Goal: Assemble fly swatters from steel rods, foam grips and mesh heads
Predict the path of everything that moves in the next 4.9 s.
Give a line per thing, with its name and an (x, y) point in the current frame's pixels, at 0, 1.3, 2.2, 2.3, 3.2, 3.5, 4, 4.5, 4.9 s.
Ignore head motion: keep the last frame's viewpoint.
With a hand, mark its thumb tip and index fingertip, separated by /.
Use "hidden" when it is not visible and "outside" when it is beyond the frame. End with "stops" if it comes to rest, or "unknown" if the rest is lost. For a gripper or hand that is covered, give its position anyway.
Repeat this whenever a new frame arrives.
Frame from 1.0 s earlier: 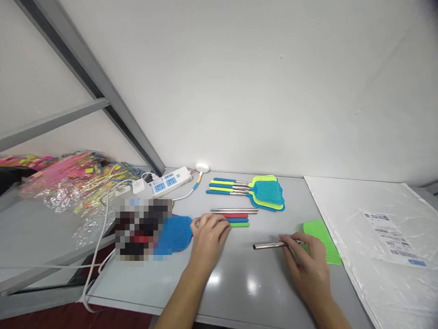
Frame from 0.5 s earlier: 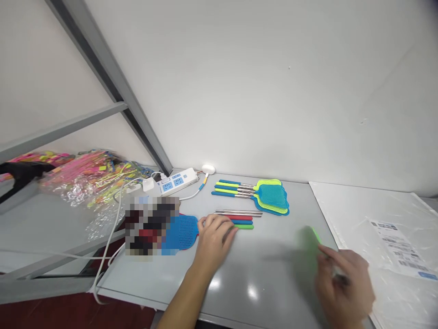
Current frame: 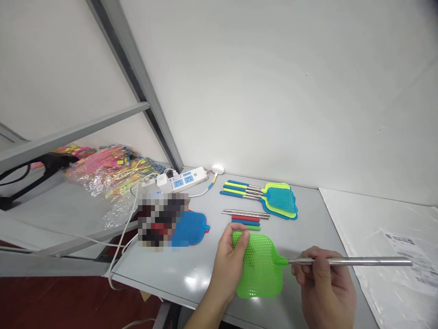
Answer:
green mesh swatter head: (260, 265) (234, 265) (201, 249) (203, 250) (187, 231) (189, 232) stops
steel rod: (352, 261) (307, 261) (249, 234) (233, 231) (201, 222) (206, 215) (201, 213) (198, 221) (199, 216)
left hand: (248, 231)/(249, 233) (225, 264)/(227, 270) (187, 241)/(193, 226) (186, 245)/(192, 229) (179, 259)/(181, 251) (186, 258)/(183, 248) (182, 261)/(184, 254) (184, 259)/(180, 248) (189, 254)/(184, 242)
right hand: (316, 254)/(313, 257) (264, 251)/(276, 273) (233, 248)/(230, 262) (224, 245)/(228, 263) (204, 232)/(209, 238) (207, 224)/(207, 227) (201, 216)/(206, 225) (200, 224)/(196, 220) (199, 219)/(197, 215)

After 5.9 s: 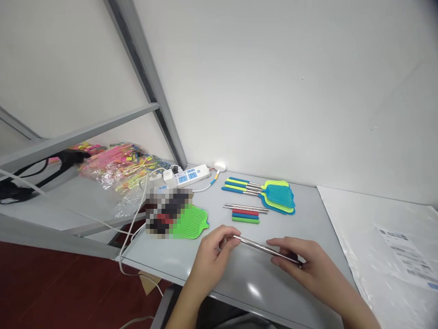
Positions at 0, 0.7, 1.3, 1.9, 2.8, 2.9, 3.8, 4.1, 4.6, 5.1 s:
steel rod: (267, 249) (290, 234) (231, 197) (230, 200) (254, 197) (254, 197) (251, 199) (249, 203) (248, 207) (249, 206)
left hand: (234, 238)/(237, 235) (249, 236)/(251, 241) (244, 233)/(247, 220) (243, 230)/(237, 211) (238, 211)/(230, 197) (238, 210)/(229, 197) (239, 214)/(231, 199) (241, 221)/(236, 205) (239, 227)/(236, 210) (240, 227)/(236, 209)
right hand: (276, 258)/(266, 246) (301, 237)/(301, 234) (244, 201)/(241, 200) (248, 203)/(242, 206) (277, 222)/(276, 209) (276, 219)/(276, 207) (263, 223)/(268, 206) (261, 229)/(263, 212) (261, 237)/(261, 219) (265, 233)/(270, 215)

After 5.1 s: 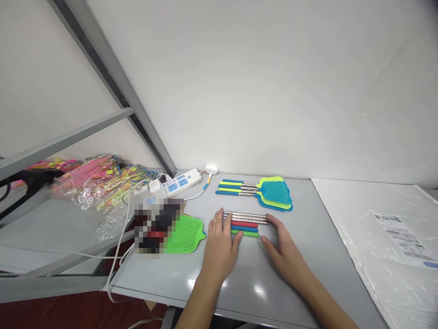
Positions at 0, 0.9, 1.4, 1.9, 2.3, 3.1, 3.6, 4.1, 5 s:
blue mesh swatter head: (275, 192) (275, 192) (275, 192) (275, 192) (282, 192) (361, 267) (357, 230) (425, 191) (340, 231)
steel rod: (249, 188) (249, 188) (249, 188) (249, 188) (248, 189) (286, 223) (307, 211) (329, 200) (300, 258)
blue foam grip: (229, 186) (229, 186) (229, 186) (229, 186) (229, 186) (268, 210) (273, 234) (225, 268) (246, 258)
left hand: (239, 232)/(232, 214) (235, 228)/(224, 209) (233, 227)/(218, 208) (233, 227)/(220, 208) (225, 233)/(225, 217) (259, 212)/(254, 209) (269, 252)/(255, 248) (241, 265)/(224, 288) (245, 260)/(246, 256)
right hand: (266, 236)/(268, 216) (259, 239)/(269, 214) (257, 241)/(269, 214) (266, 232)/(274, 211) (251, 188)/(250, 189) (275, 226)/(283, 229) (285, 243)/(295, 251) (348, 213)/(340, 212) (313, 255)/(303, 246)

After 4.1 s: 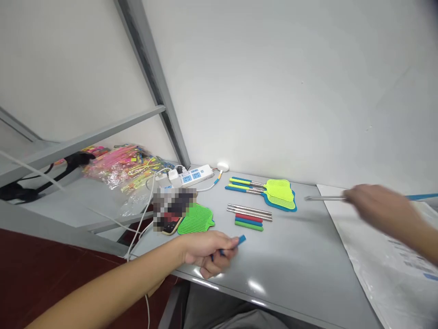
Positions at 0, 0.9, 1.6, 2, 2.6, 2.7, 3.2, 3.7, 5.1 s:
blue mesh swatter head: (422, 196) (340, 230) (325, 224) (325, 224) (325, 224) (318, 217) (252, 274) (237, 310) outside
steel rod: (332, 198) (300, 248) (291, 245) (290, 245) (299, 250) (324, 271) outside outside outside
blue foam grip: (233, 245) (250, 243) (252, 229) stops
left hand: (248, 240)/(232, 257) (250, 243)/(251, 241) (241, 229)/(244, 228) (240, 227)/(242, 221) (258, 250)/(262, 243) (266, 262)/(270, 260) (222, 269)/(225, 245) (217, 321)/(223, 288) outside
right hand: (347, 208)/(340, 210) (312, 248)/(303, 238) (297, 245)/(291, 236) (296, 245)/(292, 236) (304, 247)/(299, 238) (314, 251)/(312, 243) (384, 319)/outside outside outside

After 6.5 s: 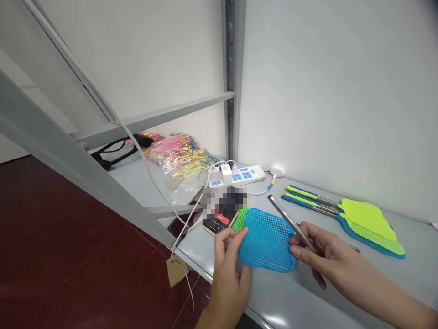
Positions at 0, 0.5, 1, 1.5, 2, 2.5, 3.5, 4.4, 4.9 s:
blue mesh swatter head: (268, 240) (249, 233) (251, 232) (245, 225) stops
steel rod: (293, 227) (262, 232) (277, 222) (336, 229) (404, 205) (322, 204) (325, 227) (346, 234) (346, 234)
neon yellow foam grip: (302, 193) (302, 193) (302, 193) (302, 193) (302, 193) (302, 193) (302, 193) (360, 241) outside
left hand: (241, 256)/(249, 235) (247, 257)/(255, 248) (251, 252)/(258, 243) (318, 225)/(315, 212) (405, 235)/(380, 237) (319, 201)/(306, 207) (295, 211)/(297, 219) (388, 222)/(366, 199) outside/(413, 310)
right hand: (286, 248)/(290, 249) (266, 244)/(270, 240) (281, 228)/(283, 237) (357, 230)/(344, 233) (421, 196)/(415, 202) (342, 216)/(321, 207) (331, 220)/(319, 223) unknown

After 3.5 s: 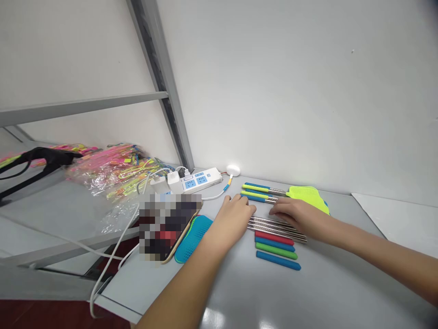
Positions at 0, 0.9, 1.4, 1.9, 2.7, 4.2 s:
steel rod: (275, 221) (286, 225) stops
neon yellow mesh swatter head: (307, 196) hidden hidden outside (399, 236) (417, 244)
steel rod: (277, 192) hidden hidden (356, 242) (339, 262) (347, 255)
neon yellow foam grip: (255, 188) (299, 227) (359, 280) (300, 321) (294, 271) (270, 262)
left hand: (247, 212)/(251, 219) (311, 206)/(296, 188) (363, 306)/(336, 289) outside (284, 269)/(286, 275) (360, 294)/(343, 252)

